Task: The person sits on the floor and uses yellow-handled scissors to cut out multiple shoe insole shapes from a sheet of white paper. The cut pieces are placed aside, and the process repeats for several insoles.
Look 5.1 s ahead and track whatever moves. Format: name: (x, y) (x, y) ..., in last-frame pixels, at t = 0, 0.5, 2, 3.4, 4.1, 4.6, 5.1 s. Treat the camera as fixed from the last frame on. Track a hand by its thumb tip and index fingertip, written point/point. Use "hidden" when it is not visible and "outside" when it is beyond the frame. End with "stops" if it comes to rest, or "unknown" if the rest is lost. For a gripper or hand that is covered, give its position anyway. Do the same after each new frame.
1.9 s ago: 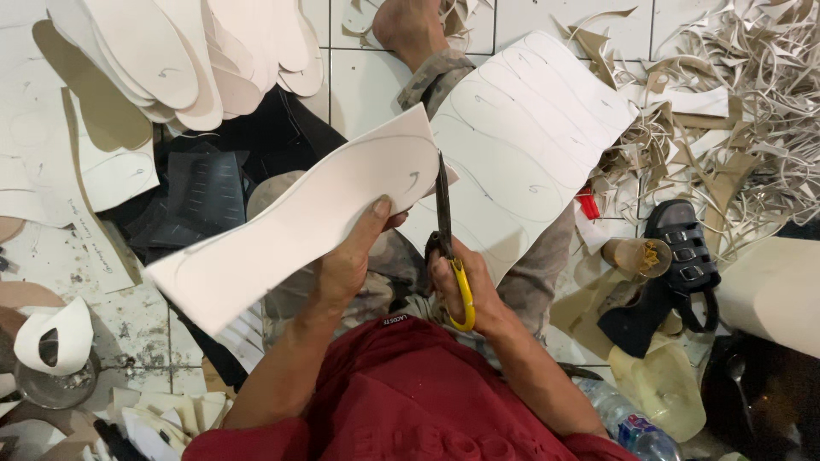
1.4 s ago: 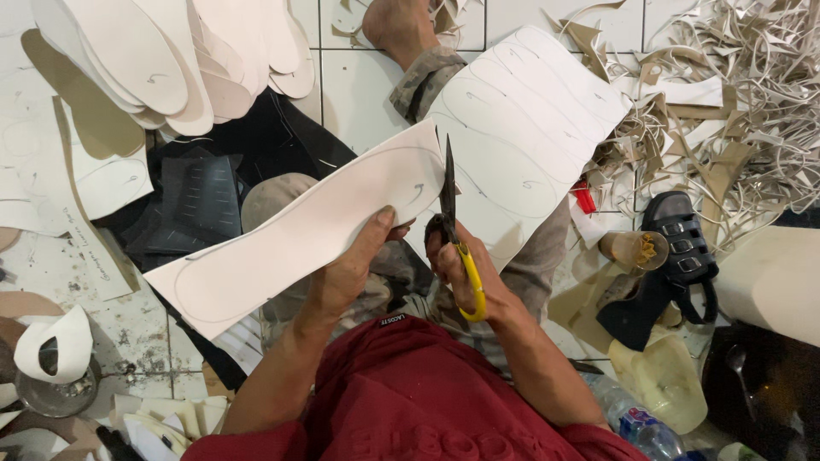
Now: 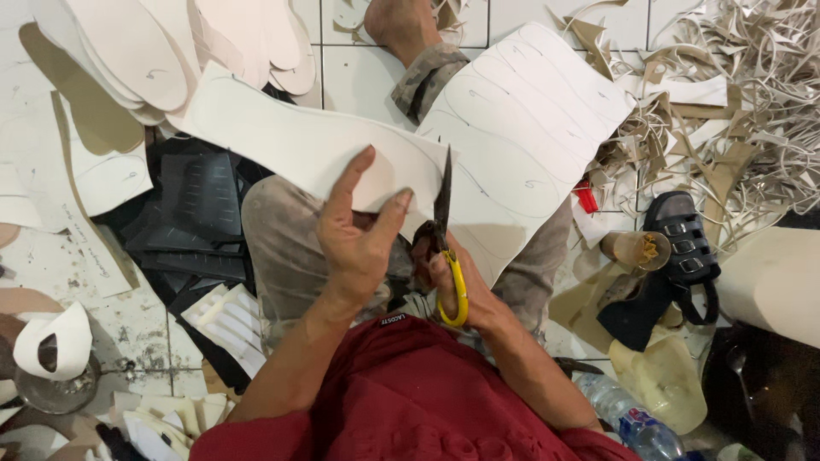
yellow-handled scissors: (442, 241) (445, 241) (436, 253) (436, 250) (440, 249) (448, 253) (458, 261)
white paper insole piece: (314, 145) (312, 139) (304, 120) (347, 141) (367, 156) (381, 173) (393, 210)
left hand: (405, 202)/(367, 159) (404, 206)/(368, 158) (360, 186)/(330, 130) (381, 205)/(361, 145) (391, 219)/(376, 153) (407, 237)/(388, 162) (396, 203)/(382, 138)
right hand: (436, 252)/(420, 264) (440, 251)/(425, 260) (431, 271)/(438, 280) (427, 267)/(431, 264) (435, 262)/(437, 264) (438, 260)/(440, 271) (445, 293)/(424, 269)

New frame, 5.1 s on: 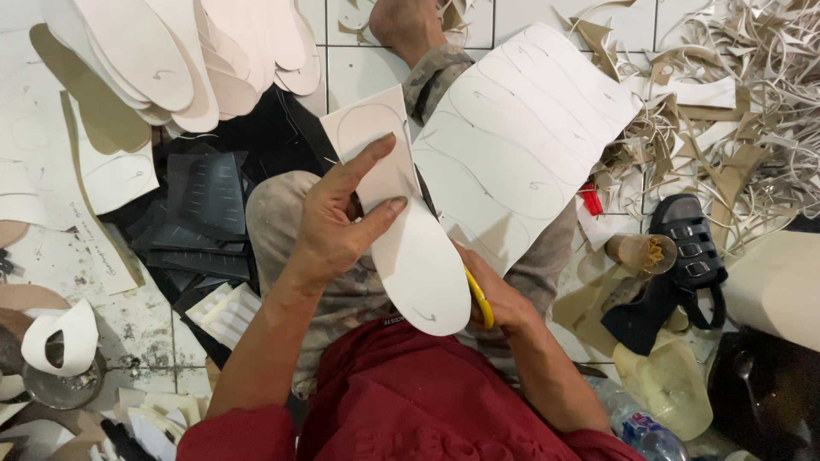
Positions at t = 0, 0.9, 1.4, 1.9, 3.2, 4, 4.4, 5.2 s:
yellow-handled scissors: (461, 262) (436, 218) (450, 250) (451, 241) (455, 246) (461, 258) (448, 255) (452, 242)
white paper insole piece: (397, 211) (412, 238) (412, 241) (414, 270) (360, 268) (333, 282) (345, 289) (369, 161)
left hand: (400, 204)/(387, 139) (413, 206)/(392, 148) (411, 213)/(396, 160) (424, 225)/(418, 175) (385, 243)/(404, 205) (362, 258)/(395, 227) (379, 272)/(412, 248) (365, 197)/(326, 152)
right hand: (448, 295)/(427, 271) (433, 276)/(432, 268) (431, 262)/(435, 265) (433, 254)/(435, 236) (456, 262)/(466, 268) (458, 277)/(479, 278) (446, 277)/(458, 277) (445, 250)/(443, 269)

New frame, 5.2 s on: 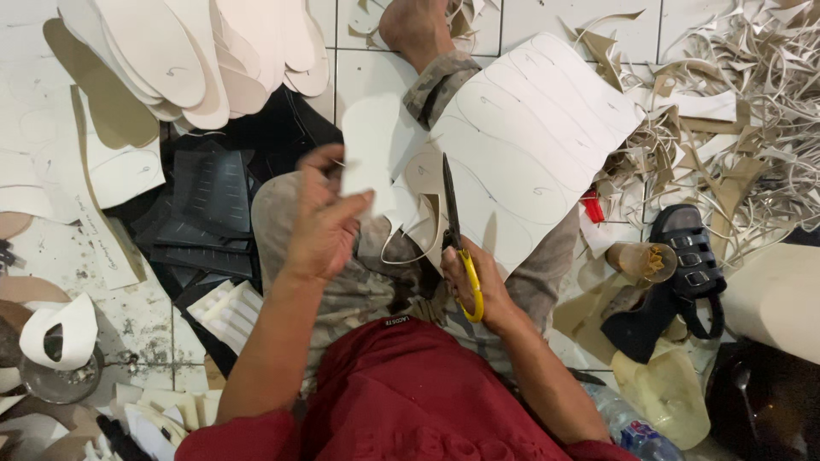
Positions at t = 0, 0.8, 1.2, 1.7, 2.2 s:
white paper insole piece: (378, 160) (371, 165) (371, 163) (365, 143) (346, 115)
left hand: (373, 195)/(336, 150) (457, 205)/(432, 160) (453, 205)/(425, 157) (417, 189)/(387, 138) (426, 202)/(399, 148)
right hand: (449, 251)/(447, 269) (444, 263)/(429, 251) (454, 256)/(435, 263) (460, 259)/(455, 271) (450, 267)/(444, 262)

